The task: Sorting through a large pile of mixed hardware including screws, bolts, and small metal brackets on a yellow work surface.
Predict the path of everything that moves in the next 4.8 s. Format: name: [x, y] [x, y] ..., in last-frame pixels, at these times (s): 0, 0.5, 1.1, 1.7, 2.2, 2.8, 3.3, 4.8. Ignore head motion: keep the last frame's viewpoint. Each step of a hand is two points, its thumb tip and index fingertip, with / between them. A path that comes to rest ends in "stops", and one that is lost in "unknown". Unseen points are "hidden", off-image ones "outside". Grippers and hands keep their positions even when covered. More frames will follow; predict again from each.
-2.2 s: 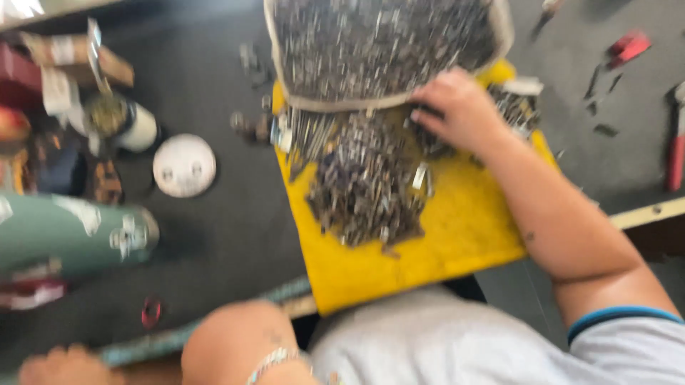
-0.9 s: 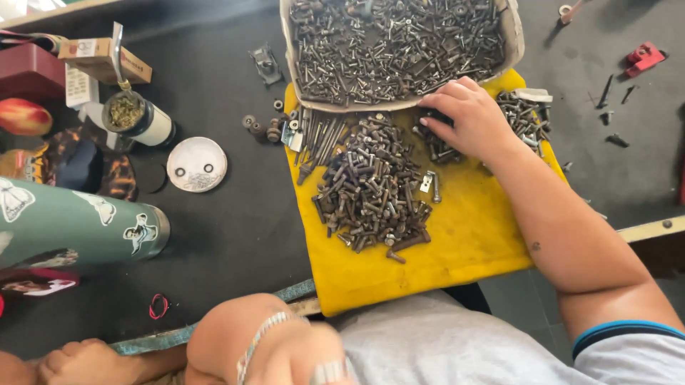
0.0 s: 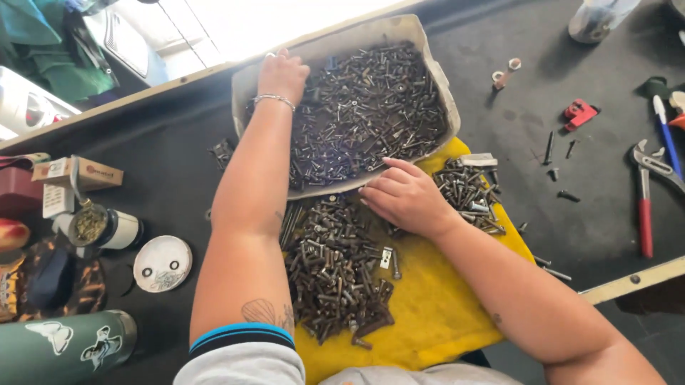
left hand: [297, 79]/[302, 84] [289, 77]/[299, 78] [306, 98]/[305, 95] [321, 253]/[318, 237] [312, 246]/[302, 221] [314, 266]/[305, 237] [341, 280]/[323, 260] [352, 325]/[349, 304]
right hand: [361, 198]/[365, 195] [361, 200]/[365, 198] [360, 204]/[364, 199] [361, 207]/[365, 202] [360, 216]/[362, 209] [348, 255]/[347, 240] [341, 314]/[346, 288] [384, 221]/[410, 217]

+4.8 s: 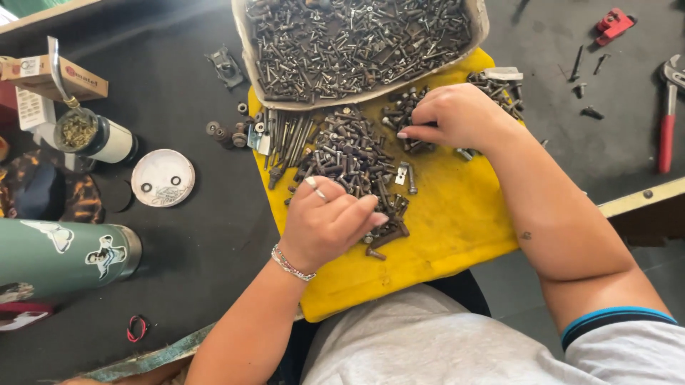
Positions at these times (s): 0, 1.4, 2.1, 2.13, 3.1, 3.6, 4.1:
left hand: [380, 217]/[375, 200] [392, 228]/[374, 228] [392, 228]/[376, 226] [391, 227]/[376, 226] [394, 229]/[367, 232] [389, 229]/[376, 228] [379, 217]/[372, 213]

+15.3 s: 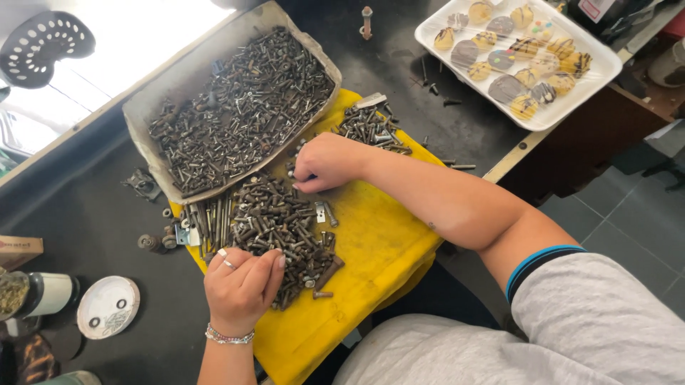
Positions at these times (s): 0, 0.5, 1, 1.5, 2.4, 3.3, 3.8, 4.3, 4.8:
left hand: [282, 257]/[279, 257] [283, 256]/[280, 254] [285, 256]/[281, 255] [289, 271]/[284, 255] [285, 264]/[282, 258] stops

